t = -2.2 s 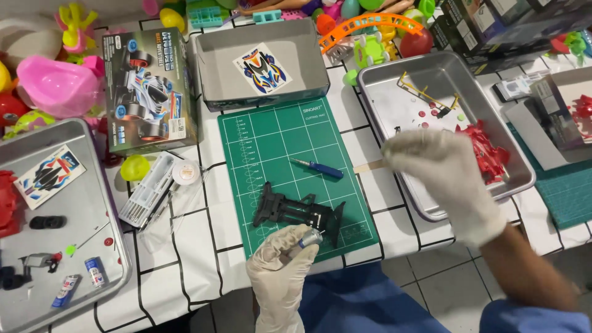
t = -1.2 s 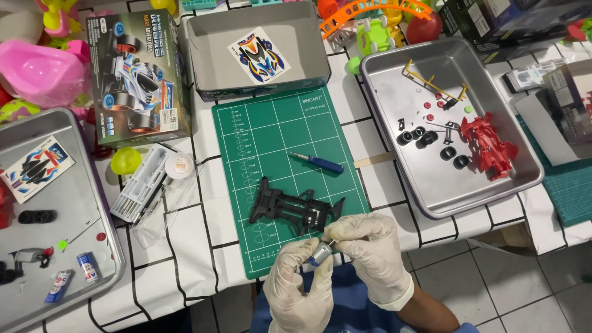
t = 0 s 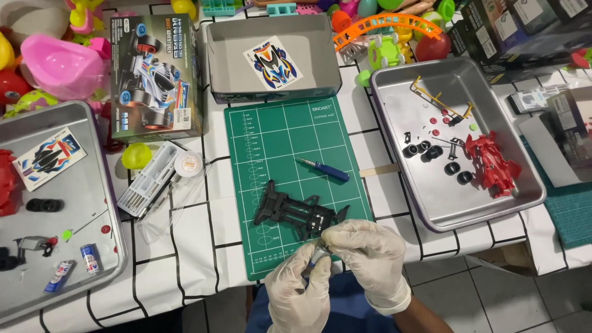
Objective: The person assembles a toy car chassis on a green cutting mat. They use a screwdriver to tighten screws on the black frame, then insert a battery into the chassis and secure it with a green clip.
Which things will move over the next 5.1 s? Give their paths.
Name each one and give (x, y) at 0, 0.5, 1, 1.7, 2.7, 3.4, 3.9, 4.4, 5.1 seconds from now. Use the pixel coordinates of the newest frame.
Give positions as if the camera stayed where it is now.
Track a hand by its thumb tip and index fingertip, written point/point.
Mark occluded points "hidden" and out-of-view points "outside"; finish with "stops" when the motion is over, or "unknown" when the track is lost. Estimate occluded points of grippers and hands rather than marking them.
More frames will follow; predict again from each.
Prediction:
small silver motor with blue cap: (318, 255) (320, 261) (323, 264) (318, 261) (322, 267) (326, 268) (321, 265) stops
left hand: (326, 258)/(320, 240) (329, 260)/(324, 246) (333, 264)/(321, 248) (328, 262)/(318, 243) (332, 267)/(331, 264) (338, 271)/(328, 251) (333, 266)/(328, 255) (329, 264)/(325, 250) (330, 263)/(326, 248)
right hand: (331, 249)/(332, 238) (332, 252)/(335, 248) (336, 257)/(341, 256) (335, 252)/(332, 245) (332, 258)/(330, 245) (345, 261)/(342, 255) (338, 259)/(336, 250) (333, 256)/(332, 248) (330, 256)/(333, 244)

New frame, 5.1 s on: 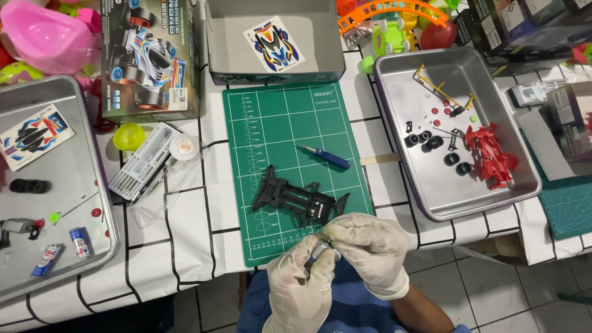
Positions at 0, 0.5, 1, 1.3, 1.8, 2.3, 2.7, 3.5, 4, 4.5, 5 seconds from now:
small silver motor with blue cap: (319, 250) (317, 250) (320, 251) (318, 250) (322, 270) (316, 285) (318, 286) (328, 302) (324, 293) (320, 297) (316, 300)
tiny white pinion gear: hidden hidden hidden hidden (338, 262) (327, 278) (329, 281) (335, 291) (329, 283) (335, 296) (327, 298)
left hand: (331, 251)/(326, 235) (329, 249)/(325, 233) (334, 248)/(328, 229) (329, 248)/(329, 234) (333, 273)/(319, 255) (324, 286)/(311, 279) (325, 286)/(306, 281) (329, 301)/(315, 293) (322, 287)/(305, 287) (315, 288)/(306, 299) (325, 302)/(307, 296)
right hand: (330, 243)/(335, 231) (330, 243)/(331, 235) (336, 241)/(341, 244) (338, 245)/(332, 234) (340, 264)/(334, 254) (336, 280)/(329, 270) (335, 284)/(326, 274) (339, 290)/(336, 286) (333, 284)/(327, 280) (338, 301)/(337, 293) (349, 277)/(341, 248)

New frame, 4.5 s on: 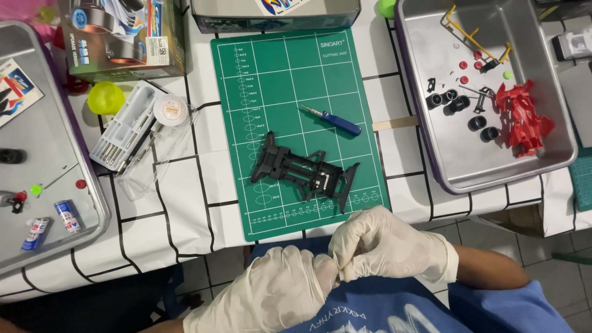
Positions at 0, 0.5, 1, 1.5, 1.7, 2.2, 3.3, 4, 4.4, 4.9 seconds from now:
small silver motor with blue cap: (324, 271) (319, 275) (319, 240) (331, 178) (326, 176) (325, 174) (320, 176) (314, 178) (313, 180) (322, 182)
black toy car chassis: (303, 171) (303, 171) (303, 171) (304, 170) (302, 167) (299, 162) (313, 159) (305, 162) (307, 159) (311, 159)
tiny white pinion gear: (341, 275) (332, 273) (323, 231) hidden hidden hidden hidden hidden hidden hidden
left hand: (319, 263)/(309, 273) (330, 277)/(310, 270) (318, 247)/(325, 217) (304, 192)/(284, 149) (306, 187)/(292, 152) (321, 193)/(309, 175) (313, 189)/(313, 174) (338, 206)/(295, 183) (333, 205)/(297, 185) (330, 201)/(298, 187)
right hand: (344, 281)/(343, 271) (357, 254)/(348, 225) (323, 255)/(327, 241) (329, 190)/(337, 175) (323, 189)/(331, 174) (320, 191)/(329, 173) (345, 178)/(342, 159) (323, 181)/(322, 176) (322, 184)/(317, 177) (341, 182)/(324, 179)

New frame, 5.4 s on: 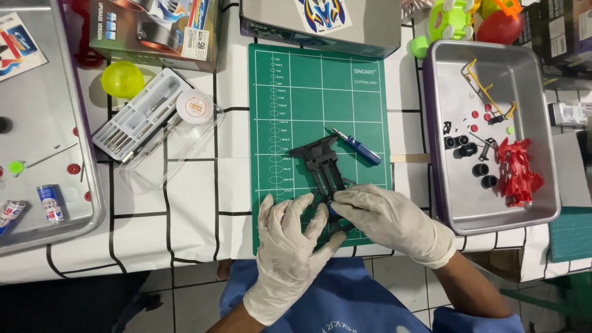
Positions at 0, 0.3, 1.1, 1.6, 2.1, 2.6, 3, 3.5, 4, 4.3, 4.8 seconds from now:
small silver motor with blue cap: (333, 207) hidden hidden (337, 205) (337, 205) (337, 205) (337, 205) (334, 204) (319, 193) (323, 195) (339, 200)
black toy car chassis: (327, 180) (326, 181) (329, 178) (330, 184) (330, 184) (330, 184) (330, 184) (332, 193) (306, 198) (310, 214) (330, 219)
small green gear: (510, 130) (510, 130) (510, 130) (510, 130) (510, 130) (510, 130) (510, 130) (510, 130) (464, 158) (432, 177) (365, 218)
left hand: (345, 227)/(321, 209) (347, 227)/(322, 213) (347, 229)/(339, 201) (351, 235)/(340, 199) (350, 236)/(350, 205) (352, 237)/(354, 206) (351, 236)/(352, 206) (315, 210)/(360, 181) (324, 213)/(308, 166) (336, 210)/(298, 172) (379, 236)/(392, 228)
right hand: (350, 207)/(332, 204) (350, 211)/(331, 207) (375, 206)/(345, 204) (397, 210)/(388, 197) (374, 225)/(380, 193) (382, 221)/(380, 200) (382, 225)/(388, 188) (549, 165)/(535, 150) (521, 132)/(517, 133) (508, 126)/(507, 125) (394, 232)/(404, 228)

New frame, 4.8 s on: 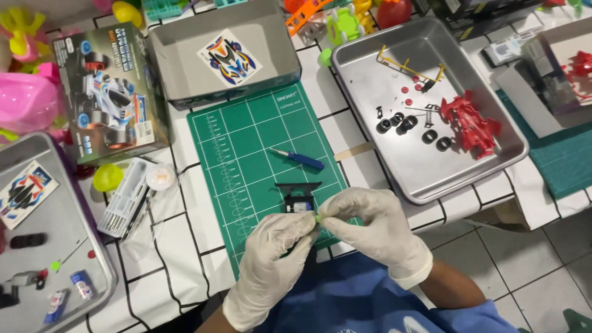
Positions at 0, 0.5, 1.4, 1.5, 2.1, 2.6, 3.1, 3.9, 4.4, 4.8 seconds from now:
small green gear: (318, 218) (283, 202) hidden hidden hidden hidden (298, 198) stops
thin metal axle rod: (422, 109) (422, 109) (422, 109) (422, 109) hidden hidden (333, 202) (327, 204) (318, 203) (318, 204)
left hand: (317, 231)/(313, 220) (277, 209)/(274, 205) (283, 203)/(283, 201) (287, 198)/(286, 201) (294, 204)/(294, 201) (294, 205)/(297, 211) (291, 200)/(295, 203) (292, 206)/(295, 209) (295, 201)/(295, 205) (293, 202)/(292, 212)
right hand: (323, 223)/(327, 217) (291, 208)/(287, 202) (289, 204)/(278, 204) (291, 203)/(279, 204) (408, 114)/(400, 105) (430, 104)/(430, 104) (345, 203)/(347, 203) (335, 210)/(336, 190) (335, 208)/(332, 199) (332, 205)/(335, 201)

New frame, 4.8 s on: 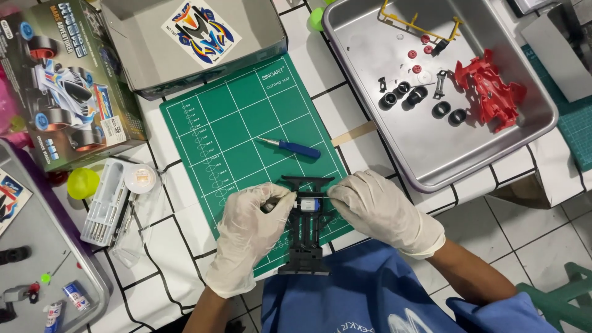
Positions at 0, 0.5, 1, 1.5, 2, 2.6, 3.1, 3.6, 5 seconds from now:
left hand: (287, 200)/(285, 212) (288, 203)/(287, 210) (290, 203)/(292, 200) (292, 203)/(291, 203) (292, 204)/(289, 212) (286, 204)/(289, 203) (289, 206)/(294, 203) (292, 206)/(295, 203) (299, 205)/(298, 203)

